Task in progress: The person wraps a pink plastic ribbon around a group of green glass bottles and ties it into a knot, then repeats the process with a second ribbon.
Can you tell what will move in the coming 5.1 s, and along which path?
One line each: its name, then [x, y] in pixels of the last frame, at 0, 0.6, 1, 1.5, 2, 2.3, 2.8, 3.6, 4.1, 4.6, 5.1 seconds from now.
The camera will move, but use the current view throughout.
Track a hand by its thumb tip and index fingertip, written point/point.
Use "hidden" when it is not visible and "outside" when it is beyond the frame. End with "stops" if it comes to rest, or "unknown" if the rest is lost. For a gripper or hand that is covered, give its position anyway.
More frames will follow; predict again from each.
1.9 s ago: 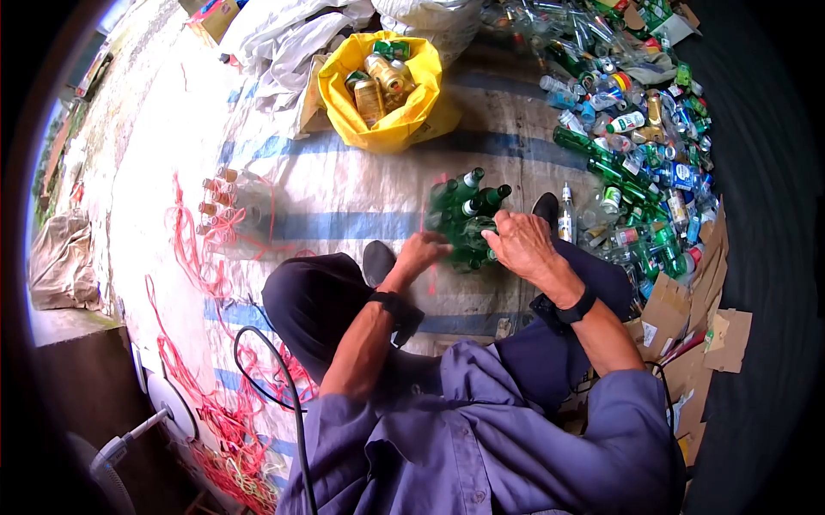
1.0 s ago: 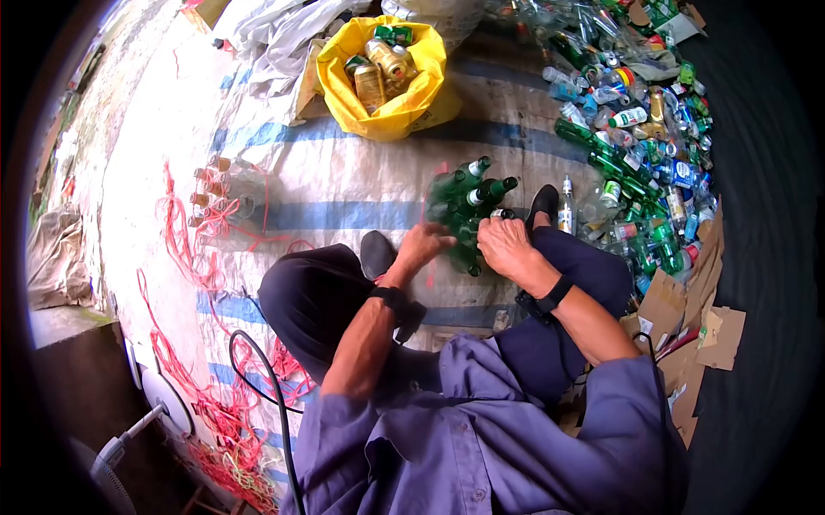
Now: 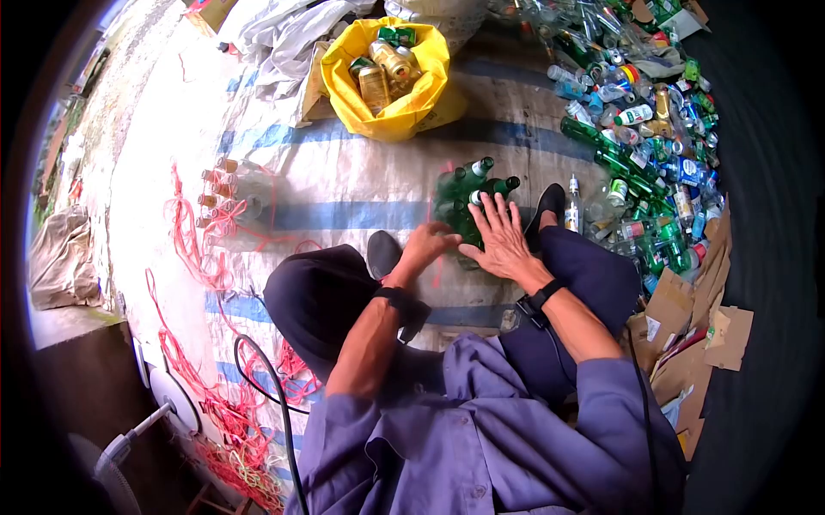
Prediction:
pink plastic ribbon: [437, 276] [437, 276] [437, 276] [444, 271] [458, 280] [449, 284] [443, 266] [449, 274] [444, 268] [444, 261] [450, 261]
left hand: [455, 235]/[447, 229] [460, 236]/[451, 231] [461, 241]/[452, 234] [446, 263]/[439, 261] [462, 276]/[462, 274] [441, 254]/[442, 247] [437, 249]/[436, 244] [454, 238]/[454, 251] [449, 238]/[457, 235] [445, 238]/[448, 232] [464, 242]/[461, 232]
right hand: [465, 245]/[477, 203] [483, 263]/[497, 249] [484, 261]/[499, 250] [502, 244]/[507, 241] [455, 249]/[449, 266] [457, 252]/[454, 261] [460, 248]/[458, 260] [459, 260]/[459, 272] [453, 257]/[451, 268] [457, 260]/[453, 266] [455, 264]/[451, 271]

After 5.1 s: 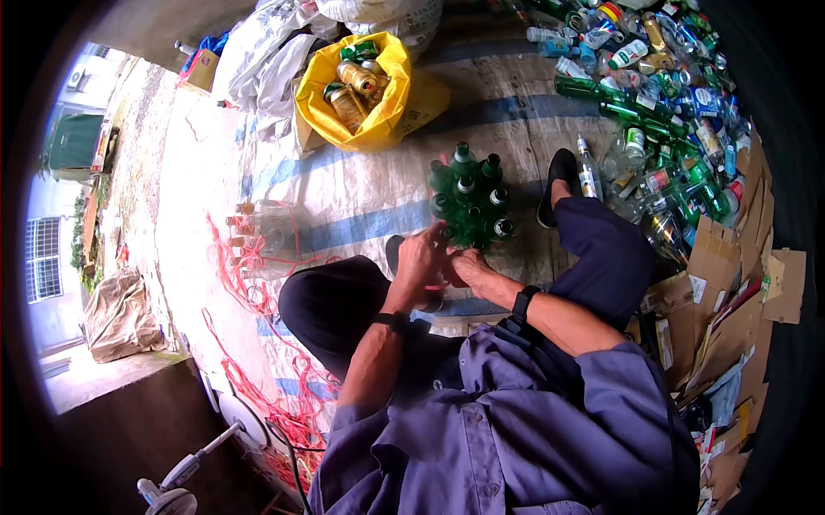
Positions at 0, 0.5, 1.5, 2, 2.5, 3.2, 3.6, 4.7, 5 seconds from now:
pink plastic ribbon: [447, 254] [456, 256] [464, 269] [456, 274] [463, 267] [432, 251] [465, 252] [510, 193] [509, 196]
left hand: [447, 234]/[444, 224] [453, 230]/[446, 221] [455, 228]/[444, 218] [452, 231]/[439, 218] [441, 286]/[450, 274] [289, 163]/[293, 167] [459, 153]/[463, 156] [446, 137]/[435, 140] [436, 161]/[422, 163]
right hand: [443, 257]/[442, 264] [447, 265]/[446, 268] [469, 262]/[469, 273] [458, 283]/[460, 281] [470, 264]/[468, 271] [483, 254]/[479, 260] [494, 247]/[492, 253] [526, 232]/[523, 234] [528, 221]/[525, 226]

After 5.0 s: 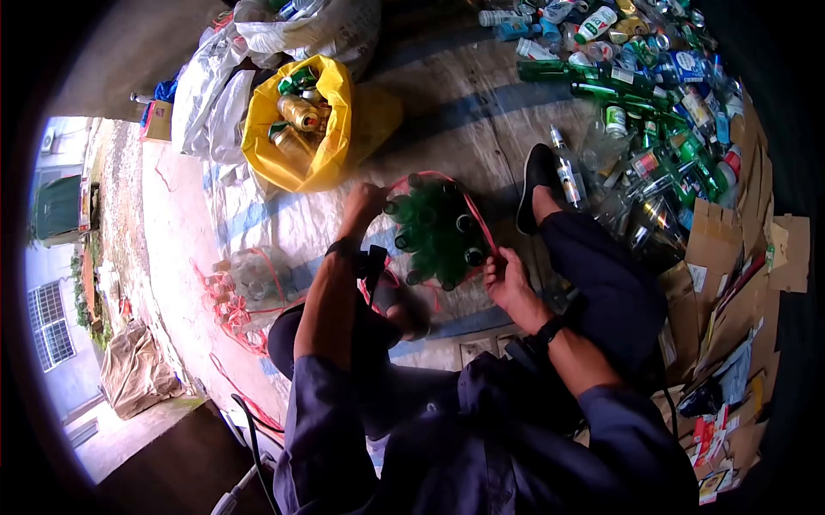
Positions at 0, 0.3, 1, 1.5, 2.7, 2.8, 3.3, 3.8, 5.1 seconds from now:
pink plastic ribbon: [477, 219] [473, 219] [414, 290] [416, 293] [431, 306] [431, 309] [436, 300] [436, 303] [445, 302]
left hand: [393, 192]/[380, 195] [367, 230]/[363, 243] [423, 347]/[419, 338] [416, 324]/[415, 312] [413, 240]/[411, 207] [414, 242]/[410, 208] [416, 238]/[411, 215] [420, 239]/[418, 219] [410, 242]/[415, 228]
right hand: [501, 245]/[497, 252] [491, 241]/[488, 250] [424, 298]/[426, 305] [423, 296]/[421, 292] [431, 312]/[430, 321] [427, 316]/[427, 325] [443, 303]/[448, 315] [445, 308]/[446, 312] [454, 304]/[467, 309]

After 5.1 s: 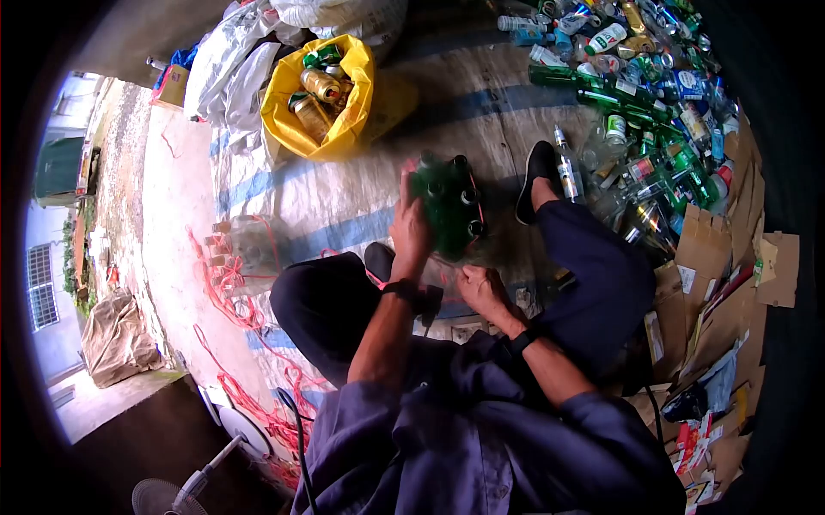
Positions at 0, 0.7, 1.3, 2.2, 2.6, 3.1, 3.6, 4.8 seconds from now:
pink plastic ribbon: [449, 267] [449, 274] [449, 277] [460, 274] [462, 277] [461, 278] [460, 274] [454, 270]
left hand: [420, 206]/[426, 195] [422, 201]/[425, 190] [430, 212]/[430, 197] [462, 248]/[468, 232] [467, 247]/[471, 223] [471, 246]/[472, 222] [468, 249]/[475, 226] [450, 243]/[461, 241]
right hand: [458, 269]/[469, 276] [469, 237]/[473, 242] [476, 244]/[472, 240] [457, 231]/[467, 238] [458, 228]/[465, 232] [463, 226]/[462, 231] [460, 238]/[459, 233] [464, 240]/[459, 241]

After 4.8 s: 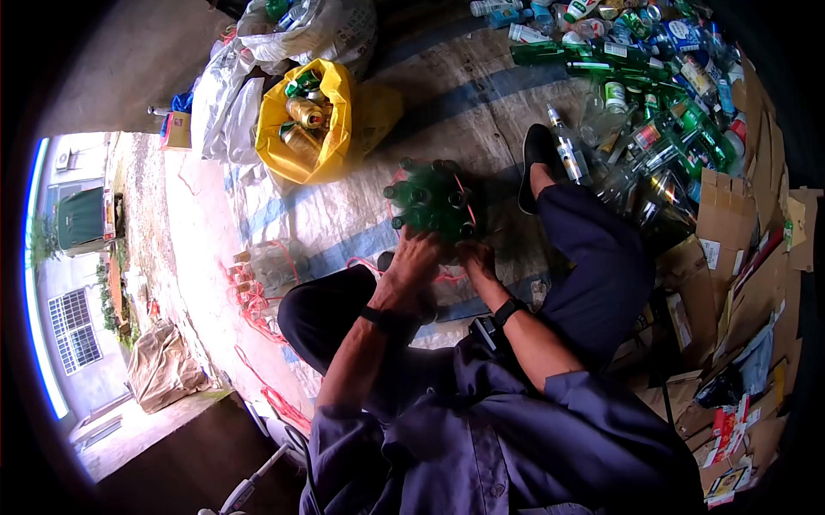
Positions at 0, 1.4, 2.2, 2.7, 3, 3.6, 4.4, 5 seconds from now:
left hand: [436, 251]/[448, 248] [430, 248]/[442, 246] [437, 245]/[436, 246] [436, 242]/[435, 243] [437, 241]/[437, 242] [434, 239]/[437, 241] [434, 239]/[435, 232] [434, 239]/[430, 237]

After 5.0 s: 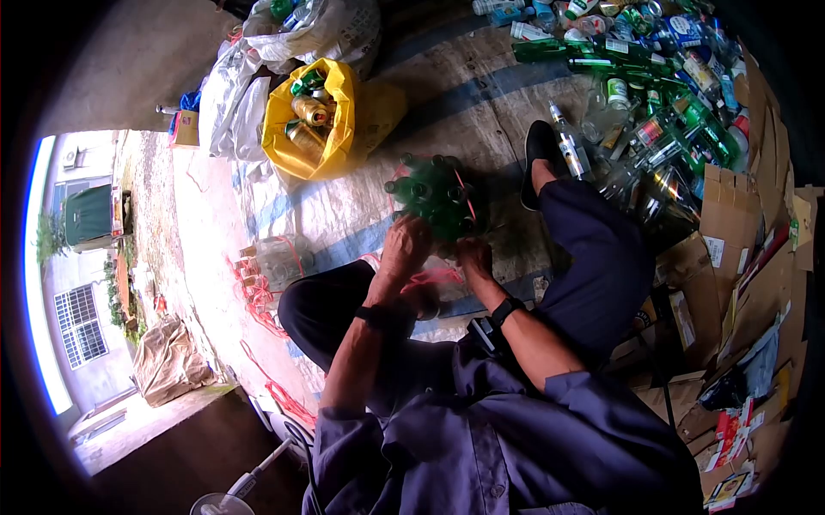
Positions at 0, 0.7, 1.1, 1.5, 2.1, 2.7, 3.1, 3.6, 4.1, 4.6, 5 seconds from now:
left hand: [432, 232]/[429, 230] [426, 215]/[425, 215] [427, 209]/[427, 208] [426, 207]/[427, 208] [422, 204]/[429, 203] [433, 227]/[440, 210] [433, 223]/[437, 211] [432, 281]/[435, 274] [443, 312]/[444, 306] [440, 315]/[447, 313] [420, 335]/[421, 329]
right hand: [458, 238]/[457, 247] [456, 254]/[458, 255] [457, 239]/[456, 244] [458, 240]/[456, 240] [460, 241]/[461, 244] [459, 243]/[458, 247] [468, 253]/[467, 256] [458, 251]/[463, 263] [458, 252]/[461, 261] [453, 250]/[455, 258] [455, 253]/[456, 251]

